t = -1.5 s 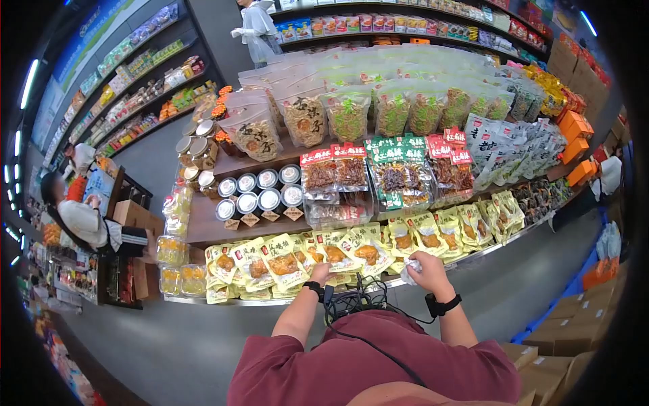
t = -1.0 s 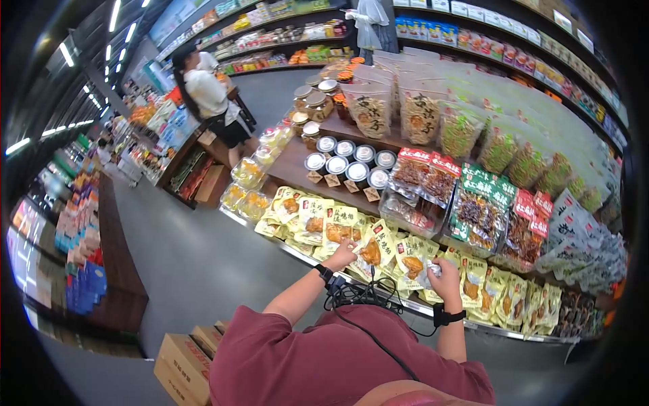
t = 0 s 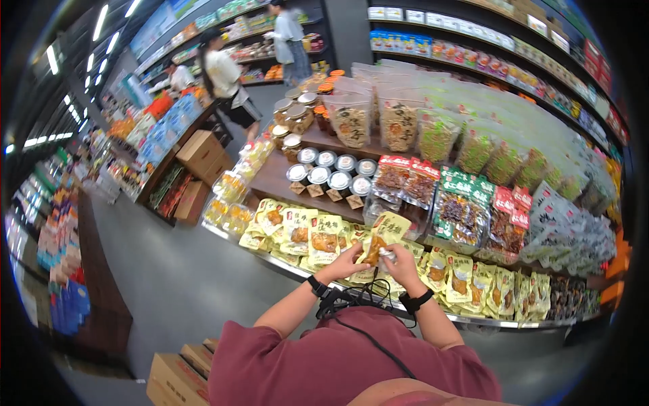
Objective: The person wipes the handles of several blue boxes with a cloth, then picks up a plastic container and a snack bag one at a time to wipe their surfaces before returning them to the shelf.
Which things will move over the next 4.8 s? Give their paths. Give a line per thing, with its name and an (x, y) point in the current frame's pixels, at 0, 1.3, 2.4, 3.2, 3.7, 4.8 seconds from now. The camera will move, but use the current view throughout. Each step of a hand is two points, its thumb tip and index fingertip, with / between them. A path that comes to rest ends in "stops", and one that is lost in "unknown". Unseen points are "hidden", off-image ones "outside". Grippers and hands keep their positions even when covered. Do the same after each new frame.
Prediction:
white cloth: (386, 254) (391, 255) hidden (184, 221) (118, 245) (76, 300)
yellow snack bag: (382, 239) (377, 231) (355, 249) hidden hidden hidden
left hand: (371, 266)/(369, 246) (359, 265)/(357, 248) (215, 286)/(217, 283) (159, 308)/(160, 309) (138, 324)/(139, 325) (100, 356)/(100, 357)
right hand: (384, 257)/(387, 250) (380, 259)/(379, 249) (359, 227)/(361, 223) (181, 224)/(183, 224) (117, 247)/(117, 246) (76, 301)/(75, 302)

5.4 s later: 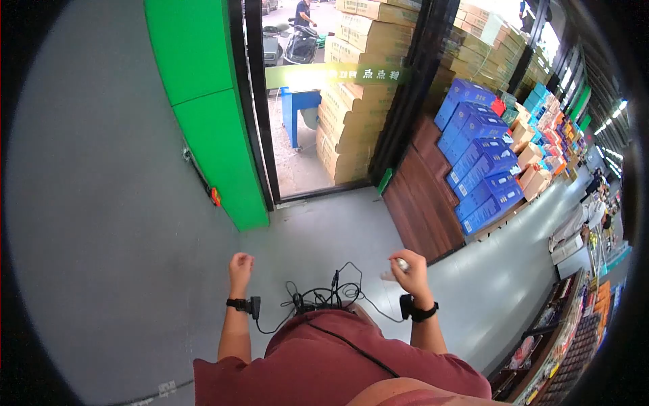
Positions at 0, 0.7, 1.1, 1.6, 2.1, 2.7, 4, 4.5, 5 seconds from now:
white cloth: (399, 267) (402, 153) (395, 139) (382, 136) (369, 135) (365, 135) (359, 141) stops
left hand: (246, 256)/(245, 256) (287, 154)/(285, 153) (282, 126)/(274, 118) (292, 106)/(271, 91) (297, 111)/(275, 95) (298, 116)/(275, 99) (297, 119)/(275, 101) stops
right hand: (393, 260)/(393, 258) (400, 150)/(400, 149) (393, 136)/(392, 135) (383, 131)/(382, 130) (372, 130)/(372, 130) (366, 133)/(366, 132) (359, 139)/(360, 138) stops

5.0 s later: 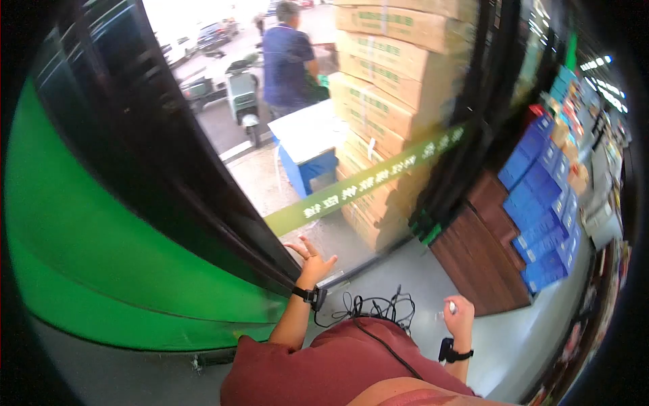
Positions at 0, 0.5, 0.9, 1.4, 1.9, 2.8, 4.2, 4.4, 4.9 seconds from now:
white cloth: (450, 309) (464, 321) (500, 347) (529, 379) (566, 311) (571, 264) (572, 257) (572, 267) (573, 255)
left hand: (337, 260)/(297, 236) (331, 250)/(298, 233) (411, 276)/(401, 249) (515, 276)/(516, 257) (541, 253)/(539, 242) (537, 274)/(533, 269) (549, 276)/(546, 271) stops
right hand: (447, 304)/(447, 300) (460, 320)/(461, 315) (499, 341)/(501, 340) (531, 371)/(529, 371) (569, 310)/(573, 306) (571, 264)/(572, 260) (572, 256)/(573, 254) (570, 267)/(572, 264) (573, 254)/(573, 252)

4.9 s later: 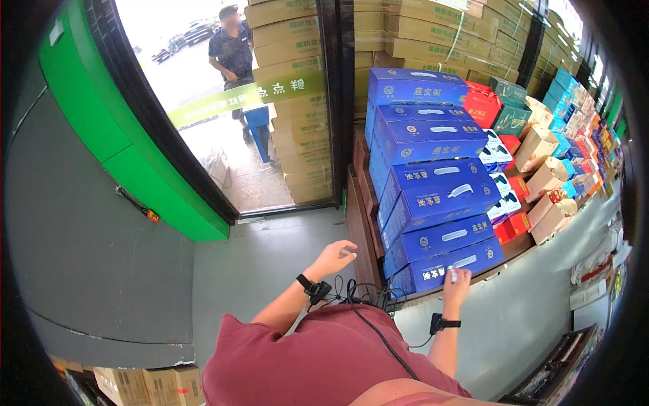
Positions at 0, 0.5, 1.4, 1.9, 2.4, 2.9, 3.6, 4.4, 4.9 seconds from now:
white cloth: (453, 275) (462, 270) (430, 287) (419, 284) (420, 280) (422, 277) (429, 263) (437, 264) (455, 269)
left hand: (356, 256)/(356, 248) (362, 263)/(364, 255) (405, 293)/(427, 265) (398, 297)/(420, 267) unknown
right hand: (452, 271)/(457, 271) (460, 268)/(465, 268) (428, 286)/(431, 284) (417, 283)/(420, 282) (417, 280)/(422, 279) (418, 278)/(423, 276) (432, 265)/(433, 265) (435, 265)/(437, 265) (455, 272)/(456, 269)

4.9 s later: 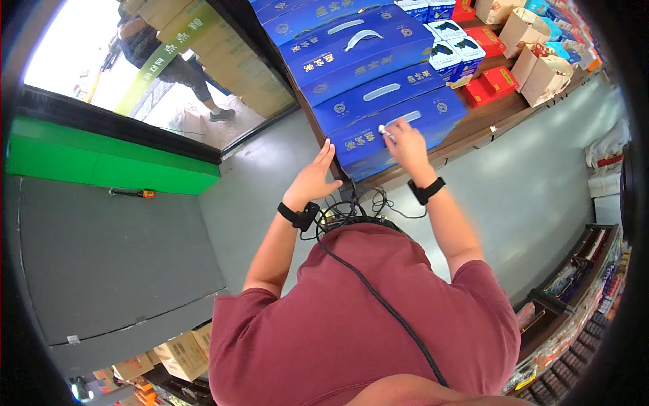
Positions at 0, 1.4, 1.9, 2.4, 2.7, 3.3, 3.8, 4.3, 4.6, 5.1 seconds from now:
white cloth: (386, 133) (415, 118) (412, 133) (405, 117) (414, 120) (404, 129) (417, 121) (413, 124) (416, 124) (418, 120)
left hand: (338, 183)/(332, 144) (337, 182)/(331, 145) (336, 182)/(330, 145) (334, 176)/(331, 144) (333, 175)/(331, 144) (331, 178)/(330, 145) (333, 180)/(330, 146) (335, 182)/(330, 146) (336, 184)/(331, 147) (230, 179)/(222, 171)
right hand: (387, 135)/(388, 132) (414, 117)/(417, 114) (406, 127)/(403, 114) (403, 122)/(404, 110) (405, 121)/(414, 111) (403, 132)/(402, 123) (415, 119)/(417, 114) (409, 123)/(413, 117) (412, 123)/(416, 115) (412, 119)/(418, 115)

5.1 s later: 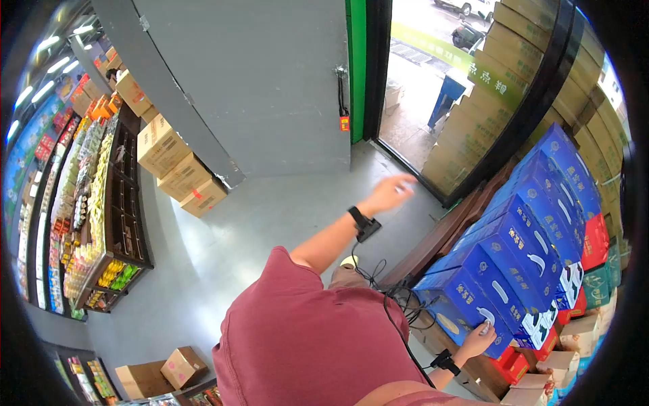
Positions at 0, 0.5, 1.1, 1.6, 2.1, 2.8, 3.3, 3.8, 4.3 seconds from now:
white cloth: (486, 328) (484, 329) (481, 340) hidden hidden hidden (486, 333) (480, 354) hidden
gray door: (259, 81) (259, 81) (269, 44) (253, 70) (263, 66) (283, 16) (280, 22) stops
left hand: (410, 193)/(413, 182) (334, 126)/(324, 115) (323, 134)/(305, 127) (311, 154)/(295, 145) (318, 149)/(304, 141) (346, 95)/(331, 87) (332, 121)/(320, 116) (304, 115)/(294, 112) (289, 64)/(280, 58)
right hand: (486, 323)/(489, 326) (486, 323)/(489, 327) (483, 332)/(486, 335) (485, 342)/(488, 347) (485, 332)/(493, 334) (485, 328)/(497, 332) (488, 328)/(491, 333) (484, 348)/(482, 356) (446, 319)/(446, 322)

